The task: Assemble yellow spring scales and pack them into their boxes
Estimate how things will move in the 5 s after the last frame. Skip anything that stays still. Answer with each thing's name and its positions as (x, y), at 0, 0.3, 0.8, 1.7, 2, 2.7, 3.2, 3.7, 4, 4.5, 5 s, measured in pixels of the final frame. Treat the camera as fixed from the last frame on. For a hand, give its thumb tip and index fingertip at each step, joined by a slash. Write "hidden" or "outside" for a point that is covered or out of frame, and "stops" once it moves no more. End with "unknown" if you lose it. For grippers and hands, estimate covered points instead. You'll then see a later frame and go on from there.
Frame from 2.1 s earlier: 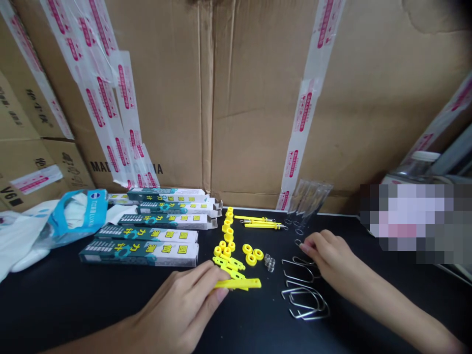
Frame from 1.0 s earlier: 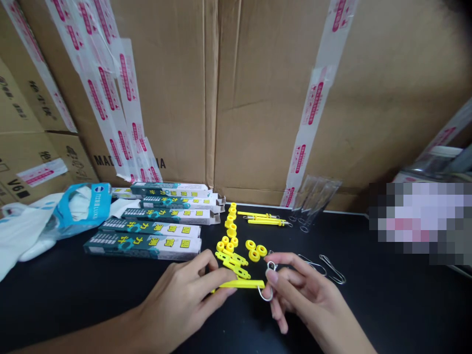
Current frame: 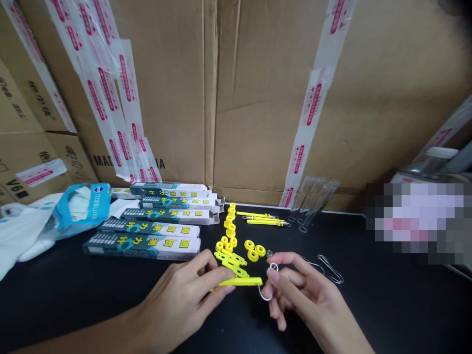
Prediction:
yellow rod with spring: (233, 282) (233, 280) (229, 276) (233, 283) (236, 290) (224, 273) (224, 281) (233, 297) (236, 309) (239, 307) (240, 305)
metal hook: (268, 284) (269, 285) (266, 296) (267, 292) (270, 294) (255, 275) (253, 279) (254, 291) (238, 295) (241, 291) (243, 290)
left hand: (227, 285)/(238, 282) (226, 282)/(236, 281) (225, 279)/(236, 278) (226, 285)/(237, 284) (226, 289)/(235, 293) (219, 282)/(232, 277) (225, 287)/(235, 282) (237, 304)/(239, 312) (238, 316)/(237, 340) (236, 318)/(221, 350) (238, 332)/(236, 349)
right hand: (267, 266)/(266, 264) (267, 267)/(275, 273) (266, 270)/(277, 283) (265, 265)/(280, 282) (268, 266)/(281, 282) (263, 285)/(256, 279) (266, 295)/(259, 287) (264, 299)/(251, 290) (261, 304)/(264, 322) (262, 311)/(266, 335) (260, 313)/(262, 327)

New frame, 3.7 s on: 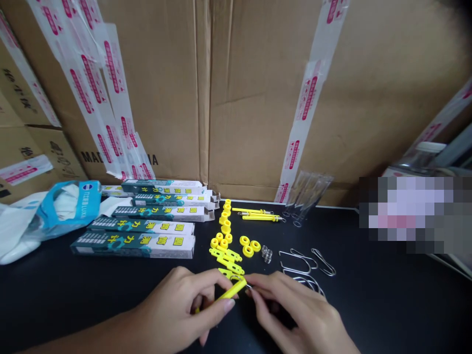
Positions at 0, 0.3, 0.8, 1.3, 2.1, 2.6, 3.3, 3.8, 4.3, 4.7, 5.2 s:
yellow rod with spring: (227, 294) (231, 306) (234, 304) (234, 301) (231, 314) (234, 309) (229, 316) (232, 320) (230, 321) outside (230, 311)
metal hook: (249, 287) (233, 292) (236, 287) (238, 287) (236, 292) (232, 295) (228, 304) (235, 307) (237, 312) (238, 317) (236, 298)
left hand: (232, 301)/(234, 309) (232, 313)/(231, 337) (230, 315)/(216, 347) (232, 329)/(230, 346) (228, 315)/(226, 344) (237, 351)/outside (236, 345)/outside outside outside (238, 333)/outside (237, 326)/outside
right hand: (258, 295)/(246, 286) (256, 300)/(258, 317) (256, 307)/(260, 330) (254, 309)/(256, 323) (266, 313)/(257, 320) (267, 317)/(253, 319) (278, 342)/(254, 332) (253, 324)/outside unknown

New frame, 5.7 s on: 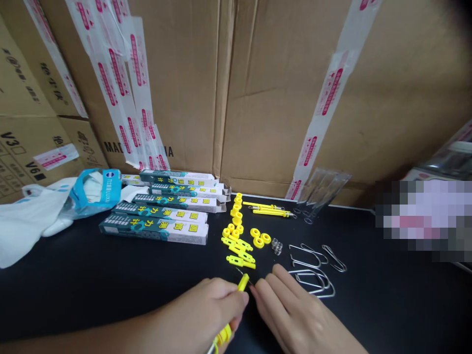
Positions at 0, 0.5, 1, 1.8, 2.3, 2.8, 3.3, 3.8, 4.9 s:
yellow rod with spring: (237, 299) (238, 297) (228, 322) (248, 304) (248, 284) (244, 270) (232, 258) (229, 244) (225, 292)
metal hook: (246, 276) (243, 276) (245, 275) (260, 293) (263, 282) (273, 269) (266, 272) (262, 269) hidden
left hand: (249, 295)/(234, 329) (244, 298)/(240, 332) (236, 303)/(246, 319) (265, 305)/(228, 344) (251, 278)/(247, 332) (250, 269)/(250, 291) (218, 257)/(241, 250) (239, 245)/(244, 247) (247, 271)/(239, 298)
right hand: (274, 297)/(260, 310) (274, 299)/(260, 312) (282, 302)/(257, 295) (252, 315)/(246, 288) (259, 292)/(256, 285) (271, 269)/(263, 259) (269, 276)/(252, 252) (264, 271)/(252, 259) (256, 304)/(246, 294)

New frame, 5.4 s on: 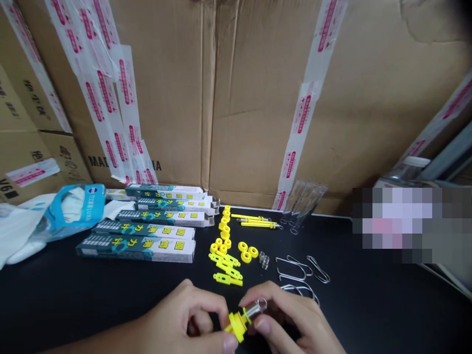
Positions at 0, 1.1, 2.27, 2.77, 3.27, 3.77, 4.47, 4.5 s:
yellow rod with spring: (237, 325) (225, 308) (224, 301) (222, 312) hidden hidden hidden hidden
metal hook: hidden hidden (161, 289) (136, 323) (123, 342) (119, 343) (119, 337) (119, 337)
yellow slotted flat piece: (227, 280) hidden (246, 320) (242, 342) (241, 329) (235, 338) outside outside
left hand: (242, 344)/outside (217, 308)/(235, 303) (215, 300)/(231, 304) (211, 308)/(218, 328) (205, 310)/(215, 326) (203, 314)/(213, 331) (209, 309)/(215, 328) (208, 308)/(215, 327)
right hand: (248, 316)/(239, 313) (246, 305)/(246, 311) (252, 328)/(232, 297) (244, 341)/(219, 304) (238, 317)/(224, 312) (235, 332)/(216, 325) (251, 347)/(223, 313) (252, 344)/(222, 310)

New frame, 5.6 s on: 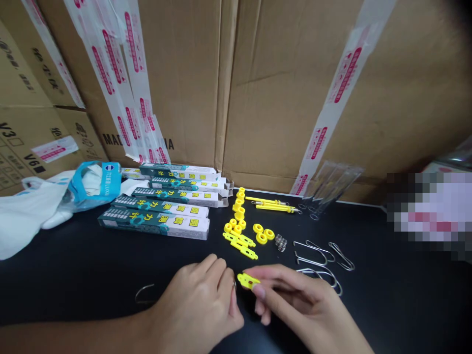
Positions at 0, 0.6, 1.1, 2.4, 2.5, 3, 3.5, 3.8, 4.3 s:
yellow rod with spring: hidden hidden hidden hidden hidden (238, 285) (238, 287) (164, 293) (159, 297)
metal hook: (144, 294) (148, 290) (148, 293) (153, 294) (151, 298) (136, 305) stops
yellow slotted flat piece: (250, 282) (253, 289) (256, 295) (256, 296) (249, 288) (260, 292) (262, 282) (260, 284) (253, 278)
left hand: (218, 286)/(227, 300) (221, 288)/(228, 301) (223, 289)/(229, 303) (225, 285)/(229, 301) (231, 288)/(232, 299) (231, 283)/(233, 298) (240, 284)/(236, 296) (230, 286)/(244, 283) (246, 283)/(242, 293)

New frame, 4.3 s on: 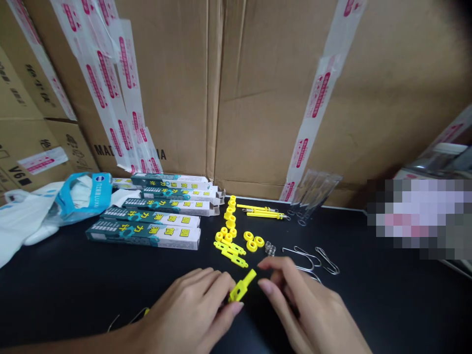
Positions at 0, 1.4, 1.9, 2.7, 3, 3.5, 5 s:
yellow rod with spring: (147, 312) (151, 309) (158, 293) (161, 285) (162, 284) (165, 282) (203, 192)
metal hook: (125, 322) (130, 318) (146, 300) (148, 293) (148, 292) (148, 292) hidden
yellow slotted flat piece: (242, 287) (252, 312) (245, 268) (245, 264) (248, 269) (251, 273) (231, 136)
small metal nut: hidden hidden (269, 250) (263, 260) (263, 266) (266, 271) hidden
left hand: (235, 293)/(232, 304) (242, 315)/(246, 315) (235, 273)/(240, 273) (234, 271)/(237, 274) (238, 274)/(245, 275) (242, 278)/(249, 279) (224, 146)/(242, 170)
right hand: (264, 283)/(261, 273) (271, 250)/(275, 248) (276, 256)/(270, 251) (262, 265)/(257, 258) (260, 266)/(251, 265) (270, 267)/(261, 245) (286, 248)/(269, 241)

